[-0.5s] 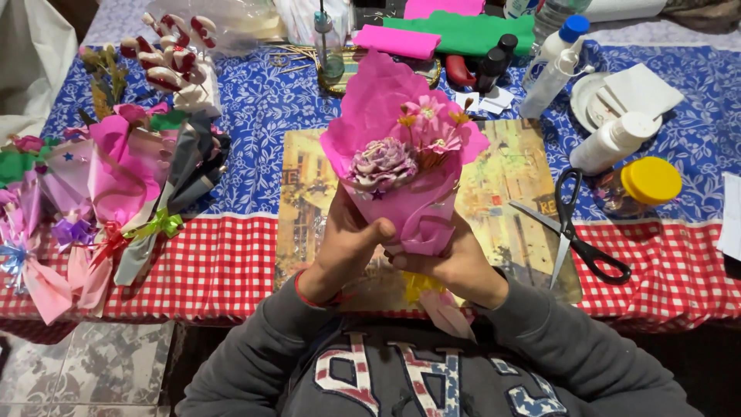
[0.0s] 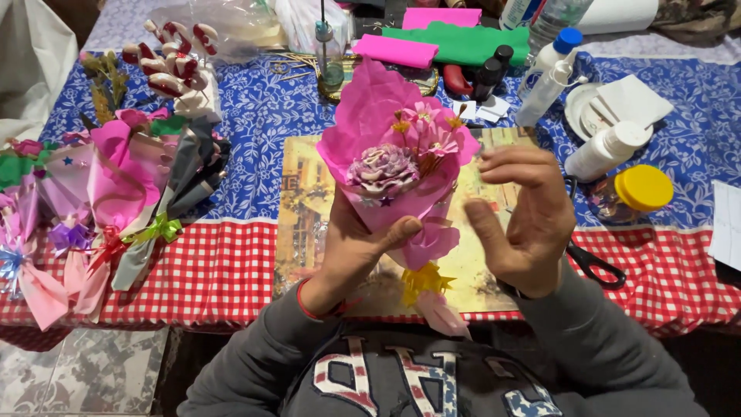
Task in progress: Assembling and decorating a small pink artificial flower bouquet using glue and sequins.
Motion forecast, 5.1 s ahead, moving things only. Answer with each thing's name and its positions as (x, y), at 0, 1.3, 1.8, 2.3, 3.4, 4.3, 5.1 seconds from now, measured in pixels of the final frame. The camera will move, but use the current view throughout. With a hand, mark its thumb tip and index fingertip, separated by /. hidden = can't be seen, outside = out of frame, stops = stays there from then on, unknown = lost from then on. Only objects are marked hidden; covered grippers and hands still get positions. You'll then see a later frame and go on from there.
pink paper-wrapped flower bouquet with yellow bow: (401, 185) (402, 190) (401, 190) (328, 130) (430, 163) (433, 82) (419, 250)
left hand: (411, 223)/(381, 161) (398, 239)/(385, 169) (393, 243)/(379, 169) (309, 154)/(302, 97) (402, 208)/(414, 165) (426, 149)/(415, 59) (431, 312)/(425, 263)
right hand: (472, 199)/(494, 166) (467, 295)/(457, 230) (491, 294)/(480, 223) (484, 215)/(473, 182) (422, 231)/(410, 190) (421, 211)/(411, 207) (510, 327)/(492, 316)

